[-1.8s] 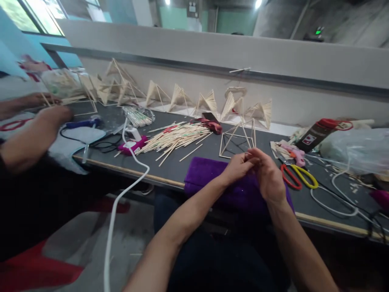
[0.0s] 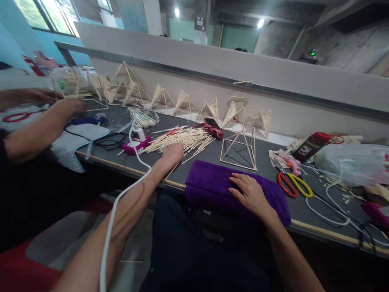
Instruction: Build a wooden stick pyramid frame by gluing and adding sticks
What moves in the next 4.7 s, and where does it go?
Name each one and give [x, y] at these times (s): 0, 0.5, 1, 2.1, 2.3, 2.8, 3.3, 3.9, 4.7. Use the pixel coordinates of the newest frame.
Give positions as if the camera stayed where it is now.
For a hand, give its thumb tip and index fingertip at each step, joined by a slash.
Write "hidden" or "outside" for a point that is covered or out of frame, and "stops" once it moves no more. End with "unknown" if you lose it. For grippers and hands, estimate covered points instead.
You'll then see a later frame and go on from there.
wooden chopstick pair: hidden [205, 156] hidden [174, 113] [194, 107] [249, 160] stops
left hand: [182, 151]/[180, 153] [193, 163]/[193, 162] [181, 146]/[180, 147] [169, 125]/[172, 127] [185, 128]/[187, 128] [225, 180]/[228, 178] [205, 166]/[210, 164] [187, 148]/[187, 149] [164, 154]/[164, 154]
right hand: [230, 188]/[229, 180] [230, 188]/[230, 180] [231, 188]/[230, 180] [231, 188]/[230, 181] [231, 186]/[229, 179] [237, 164]/[235, 166] [244, 161]/[242, 163] [240, 164]/[238, 166] [237, 165]/[236, 167]

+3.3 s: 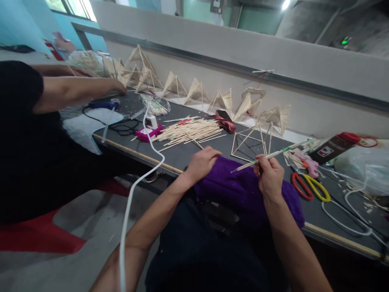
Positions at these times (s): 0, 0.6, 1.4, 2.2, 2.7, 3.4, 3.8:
left hand: [217, 158]/[222, 156] [199, 138]/[198, 140] [176, 142]/[175, 142] [177, 144]/[175, 146] [184, 144]/[184, 145] [185, 141]/[184, 139] [240, 164]/[242, 166]
right hand: [261, 156]/[258, 159] [256, 159]/[253, 161] [253, 160]/[250, 162] [250, 161]/[248, 163] [250, 161]/[248, 163] [251, 161]/[248, 162] [258, 156]/[253, 159]

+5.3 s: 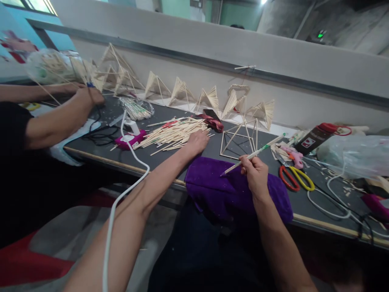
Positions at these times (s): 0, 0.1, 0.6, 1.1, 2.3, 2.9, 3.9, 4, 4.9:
wooden chopstick pair: [252, 156] [251, 155] [248, 157] [250, 156] [251, 152] [238, 152] [232, 147] [234, 148] [223, 136]
left hand: [204, 140]/[205, 143] [202, 140]/[203, 144] [172, 122]/[174, 121] unknown
right hand: [242, 157]/[239, 159] [241, 157]/[239, 160] [238, 160]/[236, 162] [237, 161]/[235, 163] [244, 154]/[240, 158] [228, 161]/[231, 167] [226, 164]/[227, 167] [228, 164]/[230, 167] [234, 162]/[235, 169]

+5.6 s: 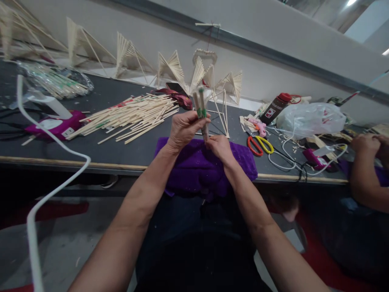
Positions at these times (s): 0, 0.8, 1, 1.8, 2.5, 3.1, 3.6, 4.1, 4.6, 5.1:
wooden chopstick pair: [204, 112] [187, 108] [189, 106] [194, 111] [193, 121] [203, 109] [194, 118] [177, 120] [184, 129] [194, 130]
wooden chopstick pair: [199, 112] [185, 110] [186, 108] [193, 112] [190, 123] [198, 112] [191, 121] [176, 121] [176, 124] [187, 121]
clear and green plastic wrappers: hidden hidden hidden hidden hidden hidden hidden [204, 129] [250, 109] [217, 108]
left hand: [210, 119]/[210, 118] [194, 106]/[189, 103] [199, 110]/[195, 108] [207, 118]/[204, 114] [189, 105]/[194, 109] [215, 124]/[219, 130] [190, 107]/[199, 109] unknown
right hand: [207, 142]/[208, 149] [215, 128]/[214, 137] [209, 130]/[212, 141] [202, 130]/[201, 134] [203, 134]/[203, 144] [210, 128]/[211, 139] [203, 132]/[202, 142] [217, 128]/[216, 137] [242, 122]/[236, 126] [219, 123]/[214, 124]

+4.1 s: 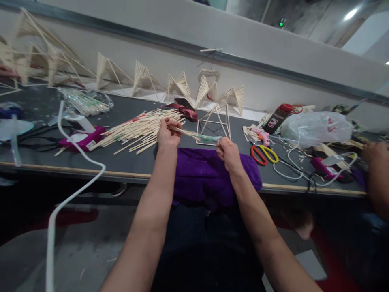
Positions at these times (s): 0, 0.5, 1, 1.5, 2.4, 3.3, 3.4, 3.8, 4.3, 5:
wooden chopstick pair: [184, 132] [190, 140] [199, 140] [200, 136] [191, 138] [193, 133] [193, 132] [190, 133] [188, 135] [193, 132]
wooden chopstick pair: [183, 133] [183, 136] [193, 133] [199, 134] [188, 134] [192, 131] [193, 130] [190, 130] [186, 132] [192, 131]
clear and green plastic wrappers: [208, 140] [251, 121] [220, 121] [213, 134] [206, 134] [204, 128] [205, 127] [203, 125] stops
right hand: [220, 138]/[219, 147] [244, 132]/[238, 137] [222, 134]/[218, 135] [211, 141]/[211, 147] [216, 141]/[213, 140] [207, 123]/[201, 120] [206, 122]/[203, 120] [207, 127]/[204, 120] [204, 137]/[199, 130] [202, 134]/[199, 126]

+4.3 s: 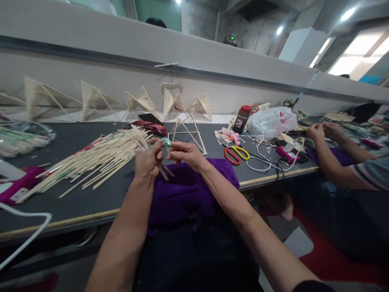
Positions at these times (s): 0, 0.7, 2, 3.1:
wooden chopstick pair: [153, 156] [158, 152] [159, 153] [160, 150]
wooden chopstick pair: [150, 153] [157, 151] [159, 153] [161, 149]
clear and green plastic wrappers: [166, 144] [168, 141] [173, 148] [176, 140]
left hand: [166, 142]/[158, 142] [175, 147]/[170, 144] stops
right hand: [170, 156]/[164, 148] [171, 151]/[166, 143] [177, 147]/[177, 151] [176, 142]/[177, 145]

